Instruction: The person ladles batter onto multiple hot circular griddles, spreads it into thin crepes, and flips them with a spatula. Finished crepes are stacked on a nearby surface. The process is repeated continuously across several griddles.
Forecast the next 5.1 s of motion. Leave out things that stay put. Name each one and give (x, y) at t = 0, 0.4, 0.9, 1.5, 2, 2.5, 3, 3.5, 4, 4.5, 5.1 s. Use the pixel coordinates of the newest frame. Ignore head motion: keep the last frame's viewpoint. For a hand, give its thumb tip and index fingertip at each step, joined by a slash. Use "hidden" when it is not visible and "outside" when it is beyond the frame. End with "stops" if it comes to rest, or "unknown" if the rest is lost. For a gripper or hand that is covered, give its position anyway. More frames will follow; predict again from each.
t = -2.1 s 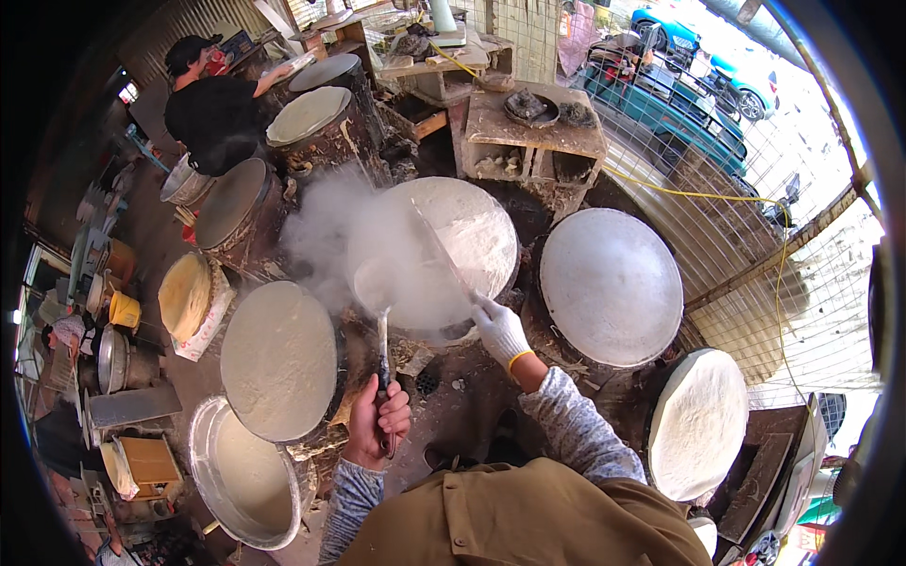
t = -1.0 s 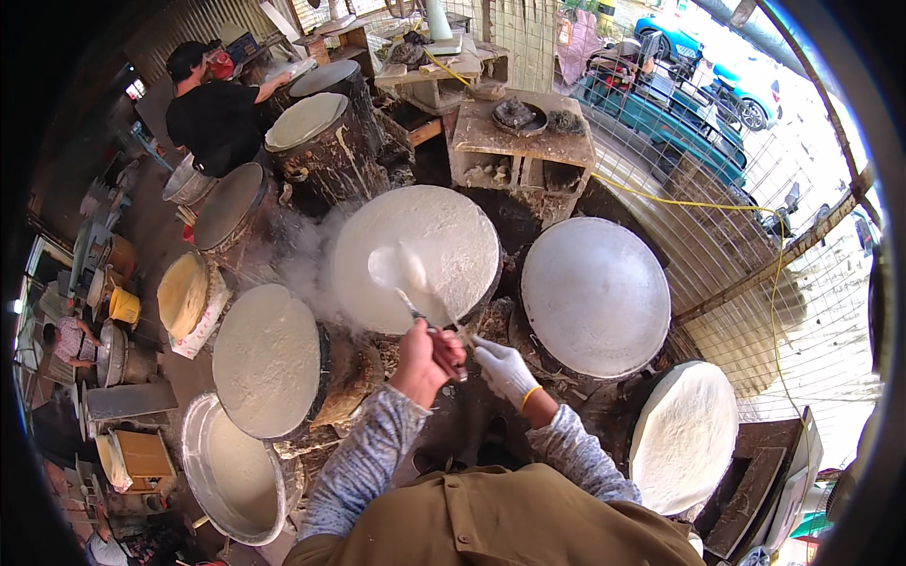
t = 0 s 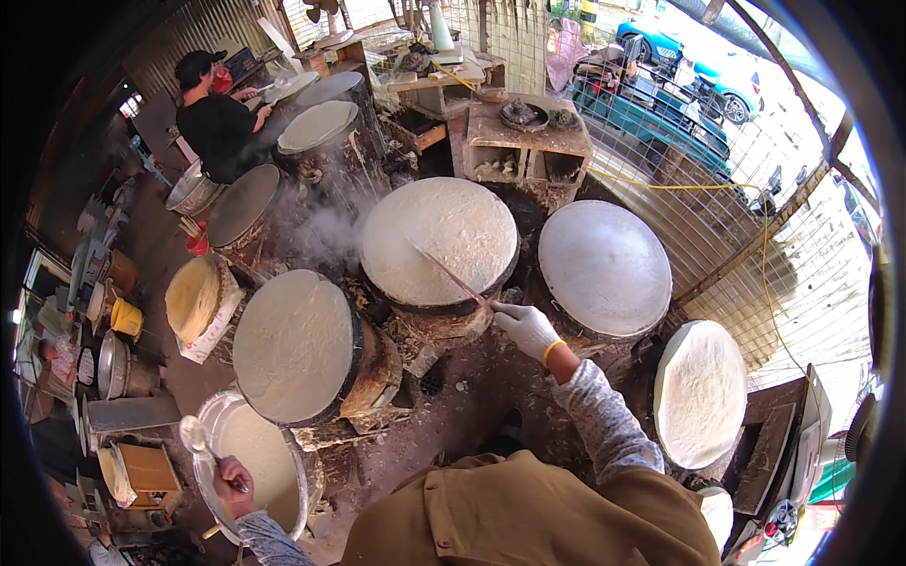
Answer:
metal ladle with dark handle: (210, 456) (278, 483) (299, 489) (299, 485) (299, 488) (299, 489) (298, 489) (295, 496) (292, 487) (205, 505) (208, 501)
long flat wooden spatula: (456, 279) (474, 328) (554, 315) (494, 339) (495, 327) (491, 328) (493, 383) (281, 452) (279, 455) (224, 477) (212, 439)
left hand: (217, 460)/(219, 465) (277, 481)/(284, 489) (295, 489)/(309, 503) (300, 490)/(311, 498) (302, 490)/(314, 496) (302, 490)/(314, 497) (306, 489)/(319, 494) (303, 502)/(315, 506) (300, 489)/(310, 494) (215, 520)/(223, 525) (210, 518)/(217, 526)
right hand: (501, 313)/(500, 303) (522, 377)/(523, 363) (523, 354)/(518, 363) (470, 342)/(466, 347) (469, 334)/(471, 339) (466, 336)/(464, 338) (455, 413)/(455, 414) (319, 437)/(314, 433) (294, 448)/(299, 445) (261, 467)/(256, 463) (277, 438)/(260, 428)

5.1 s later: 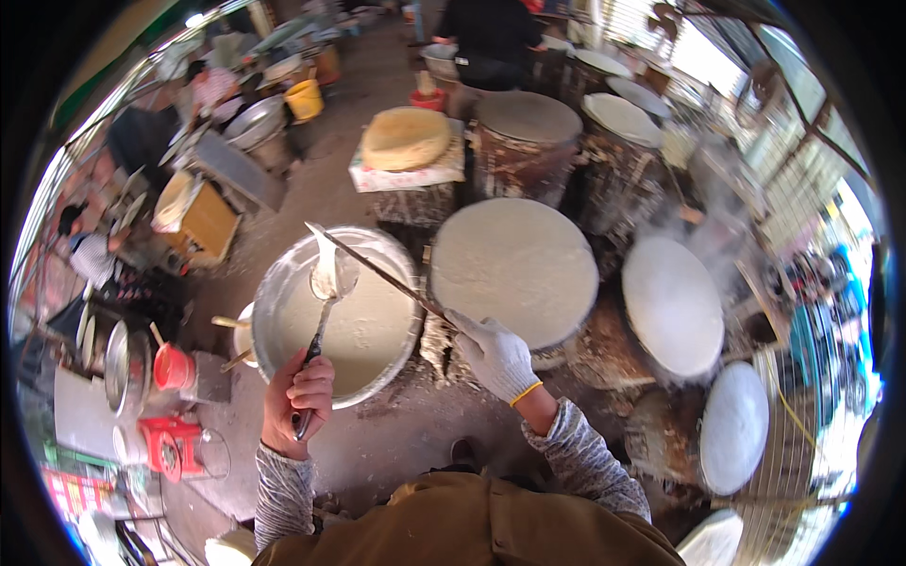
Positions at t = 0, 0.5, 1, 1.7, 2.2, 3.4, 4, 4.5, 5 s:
metal ladle with dark handle: (321, 330) (714, 362) (766, 441) (790, 370) (730, 397) (734, 380) (747, 405) (717, 397) (716, 395)
long flat wooden spatula: (386, 277) (710, 425) (735, 495) (741, 466) (736, 463) (751, 446) (731, 431) (727, 446) (729, 442)
left hand: (302, 346)/(306, 362) (687, 368)/(682, 392) (756, 440)/(746, 456) (771, 383)/(760, 395) (715, 395)/(707, 412) (716, 383)/(702, 404) (728, 414)/(711, 441) (701, 405)/(690, 431) (698, 407)/(688, 436)
right hand: (465, 339)/(456, 316) (672, 488)/(680, 472) (697, 524)/(701, 516) (714, 481)/(722, 480) (706, 484)/(711, 483) (731, 479)/(730, 476) (731, 476)/(726, 471) (734, 488)/(730, 484) (737, 484)/(735, 479)

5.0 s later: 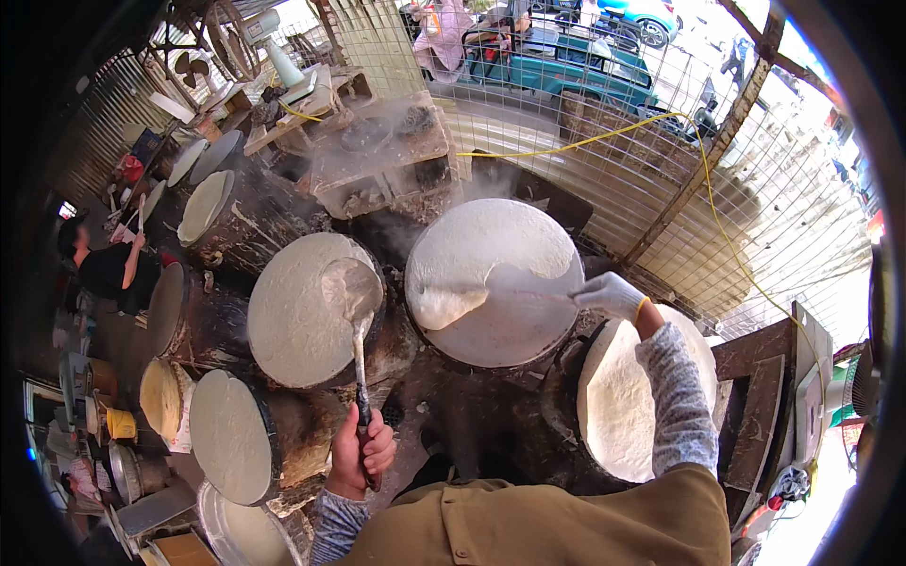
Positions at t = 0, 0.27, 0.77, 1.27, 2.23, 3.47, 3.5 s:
metal ladle with dark handle: (360, 361) (366, 360) (342, 369) (323, 380) (378, 368) (407, 373) (406, 374)
long flat wooden spatula: (507, 293) (488, 307) (446, 321) (451, 362) (516, 360) (514, 318) (515, 320)
left hand: (351, 400)/(370, 432) (354, 401)/(372, 435) (323, 404)/(335, 440) (305, 411)/(315, 444) (355, 403)/(363, 437) (386, 394)/(389, 425) (383, 394)/(387, 426)
right hand: (574, 302)/(569, 297) (559, 314)/(556, 307) (462, 384)/(470, 385) (447, 399)/(457, 406) (523, 424)/(527, 427) (505, 354)/(513, 339) (514, 357)/(522, 342)

